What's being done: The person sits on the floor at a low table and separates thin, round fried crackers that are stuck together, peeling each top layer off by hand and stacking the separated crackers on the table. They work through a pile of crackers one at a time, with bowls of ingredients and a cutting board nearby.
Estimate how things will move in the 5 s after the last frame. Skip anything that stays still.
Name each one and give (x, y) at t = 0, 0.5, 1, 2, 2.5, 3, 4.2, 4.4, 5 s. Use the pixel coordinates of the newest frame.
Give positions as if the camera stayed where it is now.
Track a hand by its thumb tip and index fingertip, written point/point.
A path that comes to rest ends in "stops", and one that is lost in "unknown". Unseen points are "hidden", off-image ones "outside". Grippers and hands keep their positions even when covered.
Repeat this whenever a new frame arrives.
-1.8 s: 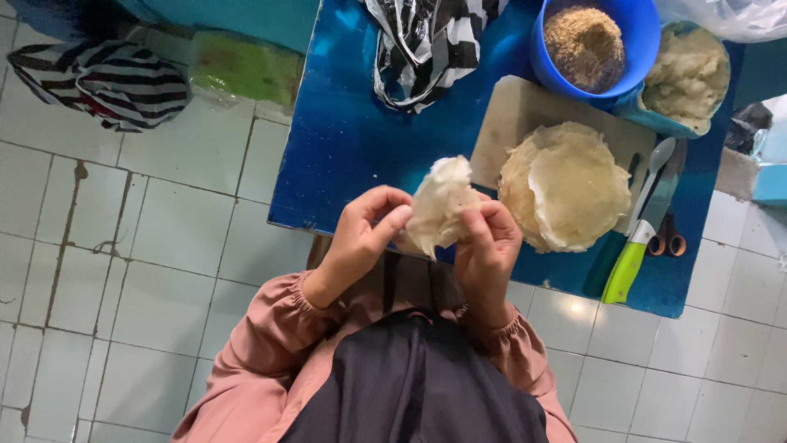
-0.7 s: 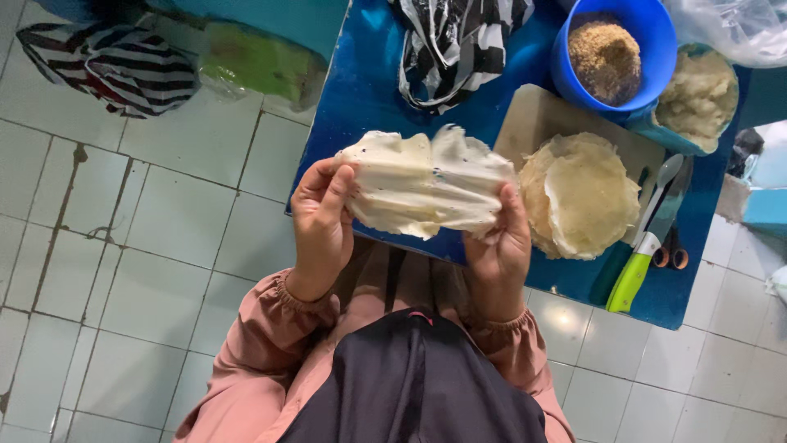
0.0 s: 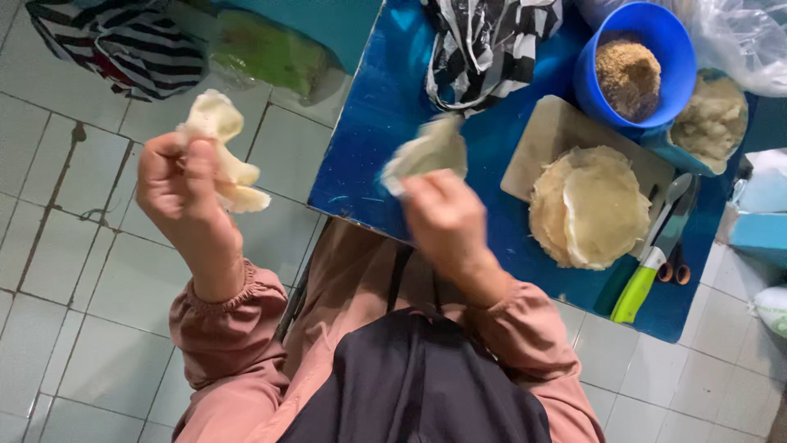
thin round cracker with small holes: (428, 158) (409, 151) (409, 151) hidden hidden hidden hidden hidden hidden
thin round pale cracker: (221, 150) (405, 233) (402, 190) (416, 172) (420, 179) stops
thin round pale cracker: (604, 212) (604, 212) (604, 212) (604, 212) (604, 212) (593, 224) (567, 218) (560, 228) (560, 241)
left hand: (200, 142)/(201, 145) (379, 216)/(375, 204) (391, 214)/(383, 202) (401, 132)/(396, 123) (393, 144)/(386, 112) (551, 244)/(558, 211) (529, 251)/(540, 225) (525, 245)/(536, 221) (520, 222)/(523, 217)
right hand: (411, 195)/(409, 189) (434, 201)/(421, 164) (448, 220)/(449, 180) (447, 156)/(454, 151) (495, 187)/(504, 183) (600, 241)/(597, 236) (556, 245)/(555, 233) (549, 244)/(549, 238) (572, 247)/(576, 239)

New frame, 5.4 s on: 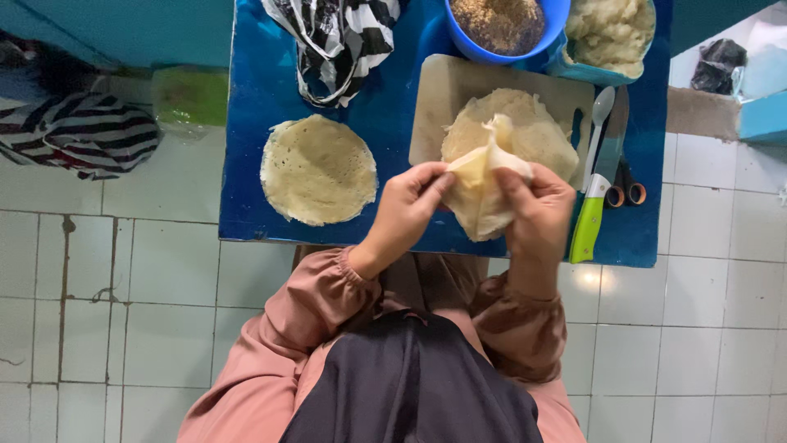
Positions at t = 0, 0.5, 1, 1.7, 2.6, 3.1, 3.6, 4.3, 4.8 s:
thin round pale cracker: (497, 188) (616, 182) (382, 214) (299, 149) (303, 156) (305, 164) stops
thin round pale cracker: (465, 176) (464, 168) (423, 150) (423, 150) (423, 150) (423, 150) (428, 153) (435, 184) (258, 142)
thin round pale cracker: hidden hidden hidden hidden hidden hidden hidden (482, 158) (502, 149)
left hand: (451, 178)/(458, 174) (417, 162)/(417, 156) (357, 181)/(385, 162) (284, 173)/(286, 163) (302, 199)/(299, 188) (354, 200)/(352, 185) (454, 186)/(463, 186) (413, 184)/(432, 168) (283, 131)/(308, 124)
right hand: (503, 170)/(502, 162) (665, 175)/(675, 165) (439, 175)/(431, 168) (370, 182)/(351, 174) (362, 195)/(358, 189) (505, 164)/(520, 152) (455, 199)/(457, 181) (516, 166)/(527, 145) (549, 123)/(564, 99)

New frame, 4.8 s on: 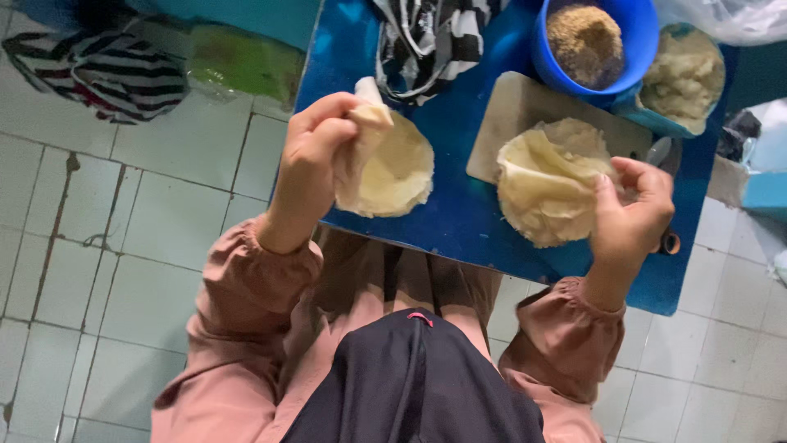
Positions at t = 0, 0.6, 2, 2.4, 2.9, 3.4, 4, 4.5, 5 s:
thin round pale cracker: (362, 141) (349, 85) (368, 162) (362, 163) (366, 159) (380, 158) (377, 172) (377, 172) hidden
thin round pale cracker: (553, 185) (543, 172) (543, 172) (543, 172) (543, 172) (543, 172) (542, 195) (446, 138) (374, 148)
left hand: (355, 127)/(381, 125) (364, 142)/(369, 124) (351, 148)/(351, 132) (356, 148)/(355, 137) (348, 137)/(353, 107) (385, 186)/(384, 148) (479, 205)/(479, 143) (408, 134)/(419, 109) (348, 187)/(354, 179)
right hand: (601, 168)/(622, 149) (442, 151)/(433, 135) (393, 127)/(392, 120) (402, 133)/(407, 128) (400, 116)/(399, 110) (439, 217)/(438, 207) (603, 186)/(591, 185) (486, 131)/(491, 119) (419, 185)/(414, 172)

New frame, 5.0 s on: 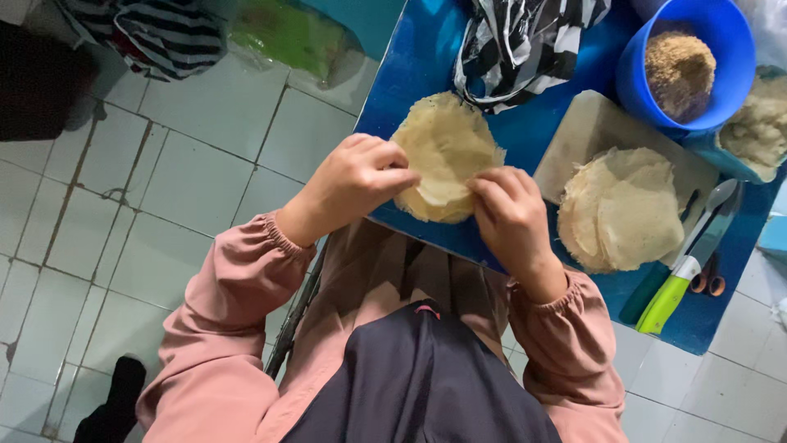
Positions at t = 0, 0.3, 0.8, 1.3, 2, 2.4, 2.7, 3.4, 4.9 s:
thin round pale cracker: (445, 156) (445, 164) (443, 176) (443, 176) (443, 176) (443, 176) (443, 176) (443, 176) hidden
thin round pale cracker: (633, 215) (633, 215) (633, 215) (632, 222) (617, 231) (607, 227) (608, 233) (754, 285) (449, 175)
left hand: (404, 189)/(413, 182) (405, 204)/(416, 200) (437, 233)/(444, 222) (604, 254)/(613, 215) (582, 232)/(591, 222) (565, 213)/(570, 204) (554, 209)/(560, 208) (552, 200)/(552, 154) (409, 137)/(405, 106)
right hand: (474, 196)/(473, 183) (485, 214)/(475, 203) (584, 230)/(605, 222) (631, 241)/(625, 233) (611, 243)/(608, 242) (616, 244)/(614, 241) (626, 245)/(631, 222) (761, 287)/(784, 283) (517, 169)/(529, 165)

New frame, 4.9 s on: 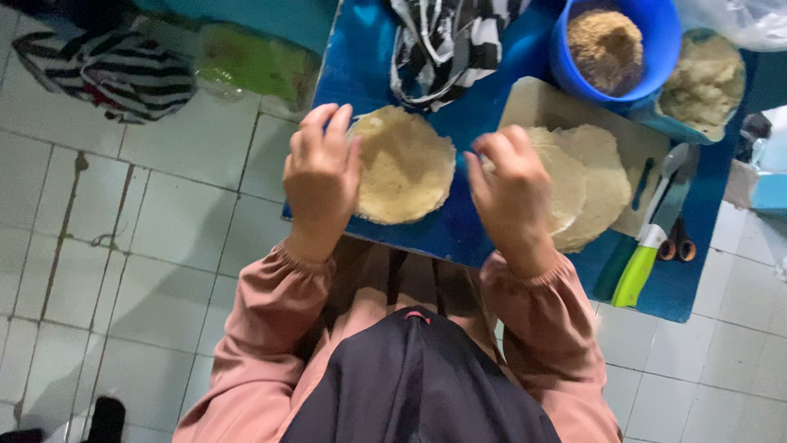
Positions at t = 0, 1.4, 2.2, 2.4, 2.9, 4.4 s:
thin round pale cracker: (550, 185) (523, 192) (537, 214) (543, 213) (584, 233) (556, 217)
thin round torn cracker: hidden hidden (552, 214) (576, 217) (588, 233) (540, 229)
left hand: (358, 139)/(347, 109) (467, 202)/(479, 201) (466, 195)/(479, 192) (465, 186)/(478, 185) (533, 225)/(519, 200) (530, 212)/(526, 195)
right hand: (469, 156)/(479, 151) (505, 248)/(508, 234) (606, 212)/(598, 205) (638, 225)/(625, 210) (638, 236)/(626, 240) (549, 230)/(569, 191)

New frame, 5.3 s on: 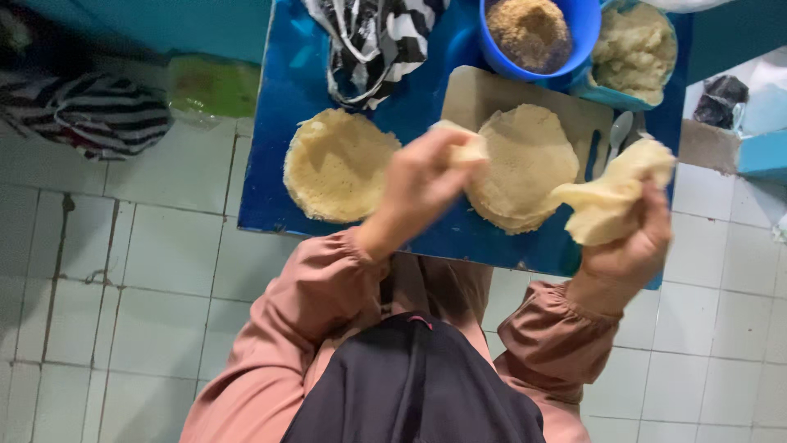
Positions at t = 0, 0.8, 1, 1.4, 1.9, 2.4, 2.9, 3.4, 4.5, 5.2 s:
thin round pale cracker: (460, 148) (326, 171) (320, 159) (314, 157) (306, 167) (306, 167) (306, 167) hidden hidden hidden
thin round torn cracker: (615, 192) (480, 166) (480, 166) (480, 166) (474, 179) (473, 171) (359, 117) (352, 155) stops
left hand: (479, 162)/(475, 142) (329, 180)/(327, 173) (321, 149)/(315, 144) (317, 146)/(310, 130) (403, 157)/(403, 129) (455, 203)/(441, 152) (326, 135)/(322, 109) (329, 192)/(332, 182) (322, 128)/(321, 114) (340, 151)/(331, 113)
right hand: (658, 186)/(650, 163) (381, 141)/(378, 146) (381, 127)/(382, 128) (382, 127)/(388, 116) (506, 173)/(515, 167) (503, 155)/(509, 156) (422, 63)/(420, 49) (410, 143)/(411, 139) (396, 136)/(397, 130) (398, 136)/(395, 117)

